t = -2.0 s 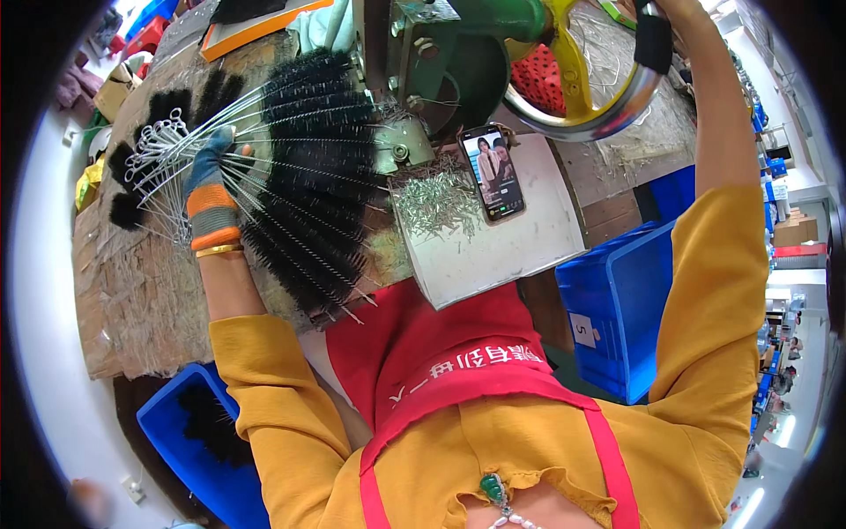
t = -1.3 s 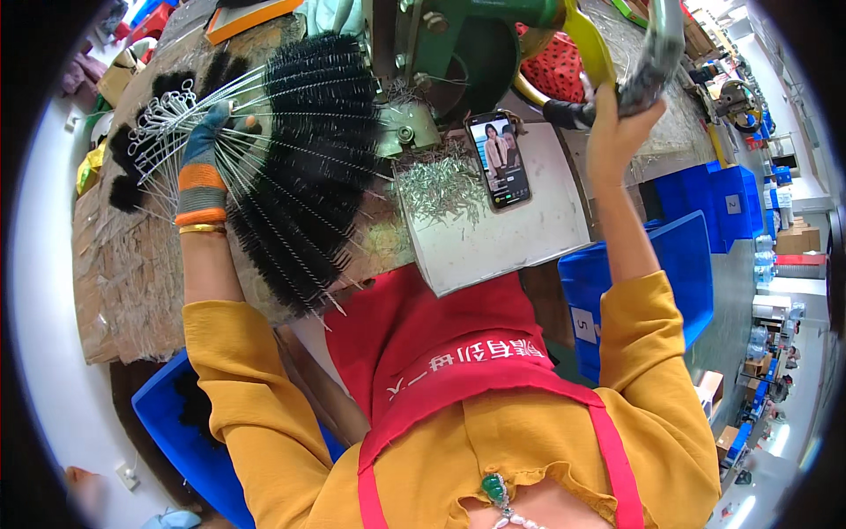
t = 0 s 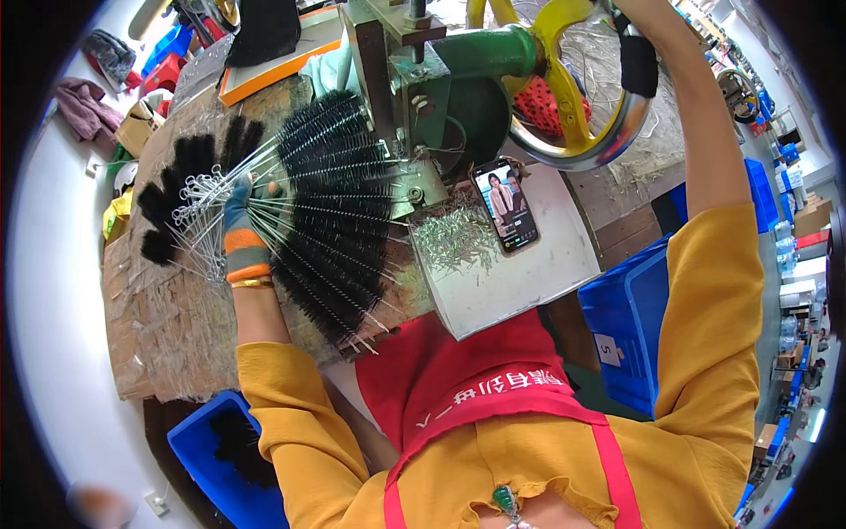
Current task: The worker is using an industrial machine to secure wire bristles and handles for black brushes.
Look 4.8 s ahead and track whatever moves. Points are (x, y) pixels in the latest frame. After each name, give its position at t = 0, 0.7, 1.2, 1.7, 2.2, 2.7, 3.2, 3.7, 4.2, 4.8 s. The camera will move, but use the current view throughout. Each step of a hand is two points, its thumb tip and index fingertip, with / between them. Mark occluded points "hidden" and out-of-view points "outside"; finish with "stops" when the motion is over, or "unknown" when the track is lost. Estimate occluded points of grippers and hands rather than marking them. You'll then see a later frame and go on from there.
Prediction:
bunch of black wire-handled brushes: (305, 205) (306, 203) (305, 199) (301, 216) (306, 196) (305, 197) (307, 182) (303, 186) stops
right hand: outside (619, 57)/(631, 44) (610, 59)/(628, 47) (618, 67)/(633, 53) outside (583, 134)/(626, 126) (614, 7)/(615, 3) (597, 118)/(630, 107) (613, 16)/(626, 10) (601, 100)/(635, 88)

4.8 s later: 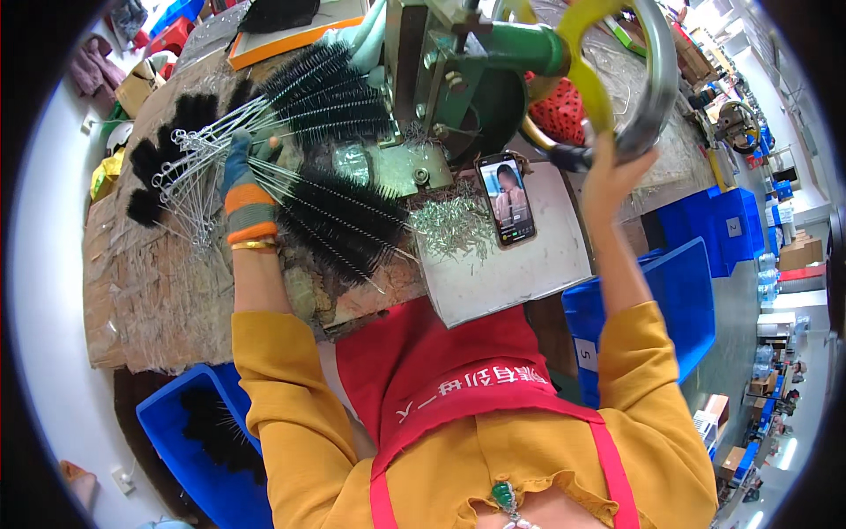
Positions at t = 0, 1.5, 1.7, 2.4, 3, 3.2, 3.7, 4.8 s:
bunch of black wire-handled brushes: (299, 156) (281, 187) (284, 190) (299, 180) (313, 177) (312, 177) (307, 165) (298, 153)
left hand: (239, 133)/(261, 134) (197, 163)/(215, 157) (227, 167)/(243, 170) (226, 167)/(251, 165) (234, 166)/(264, 165) (235, 159)/(266, 162) (236, 147)/(264, 150) (226, 136)/(251, 140)
right hand: (617, 107)/(649, 102) (620, 104)/(650, 105) (598, 127)/(624, 129) (645, 39)/(659, 24) outside outside (609, 129)/(630, 124) (621, 114)/(644, 109)

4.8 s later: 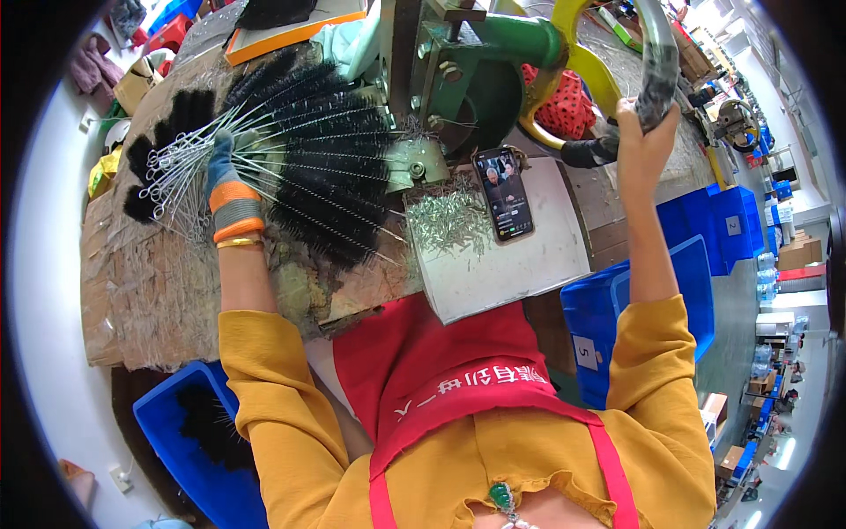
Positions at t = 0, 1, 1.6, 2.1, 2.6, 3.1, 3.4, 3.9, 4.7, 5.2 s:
bunch of black wire-handled brushes: (293, 148) (295, 150) (297, 142) (299, 139) (293, 135) (295, 137) (288, 134) (288, 130) (276, 131) (283, 129)
left hand: (221, 132)/(247, 136) (226, 136)/(241, 128) (241, 133)/(242, 126) (249, 131)/(243, 120) (238, 131)/(235, 126) (244, 123)/(235, 120) (228, 122)/(225, 123) (231, 111)/(228, 127) (224, 132)/(226, 136) (232, 128)/(236, 132)
right hand: (620, 108)/(644, 104) (611, 114)/(640, 112) (645, 20)/(655, 21) (620, 97)/(645, 95) (643, 26)/(652, 27) (623, 85)/(651, 81) (623, 107)/(646, 99) (635, 6)/(639, 14) (636, 50)/(654, 45) (628, 1)/(639, 4)

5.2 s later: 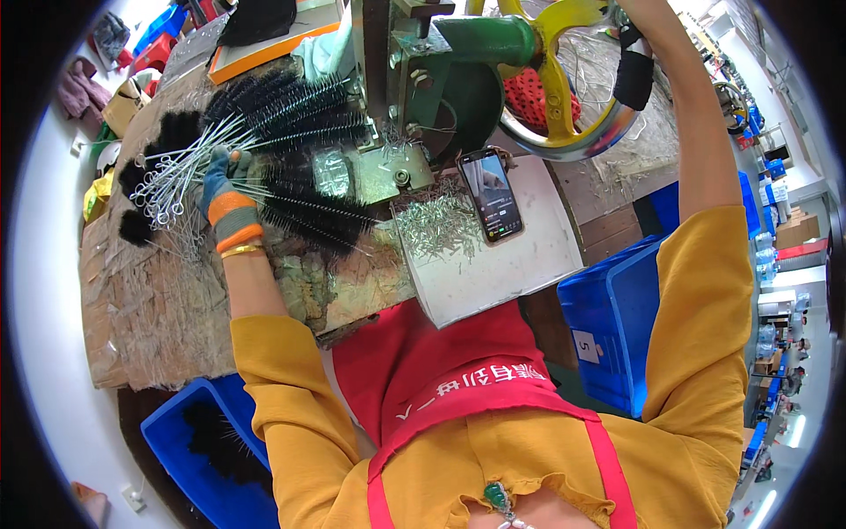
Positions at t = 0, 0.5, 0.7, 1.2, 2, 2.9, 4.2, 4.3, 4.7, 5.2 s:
bunch of black wire-handled brushes: (270, 145) (266, 143) (261, 147) (252, 165) (267, 157) (289, 147) (294, 142) (296, 142) (292, 139) (273, 139)
left hand: (219, 148)/(223, 151) (221, 145)/(223, 145) (225, 156)/(224, 152) (217, 154)/(213, 156) (239, 167)/(230, 164) (251, 154)/(247, 139) (277, 151)/(255, 156) (275, 149)/(252, 157) (273, 147)/(246, 138) (258, 139)/(209, 142)
right hand: outside (579, 120)/(612, 114) (596, 102)/(626, 95) (616, 54)/(632, 45) (615, 70)/(633, 62) (620, 20)/(637, 11) (617, 7)/(628, 9) outside (591, 113)/(616, 106) (617, 11)/(627, 8)

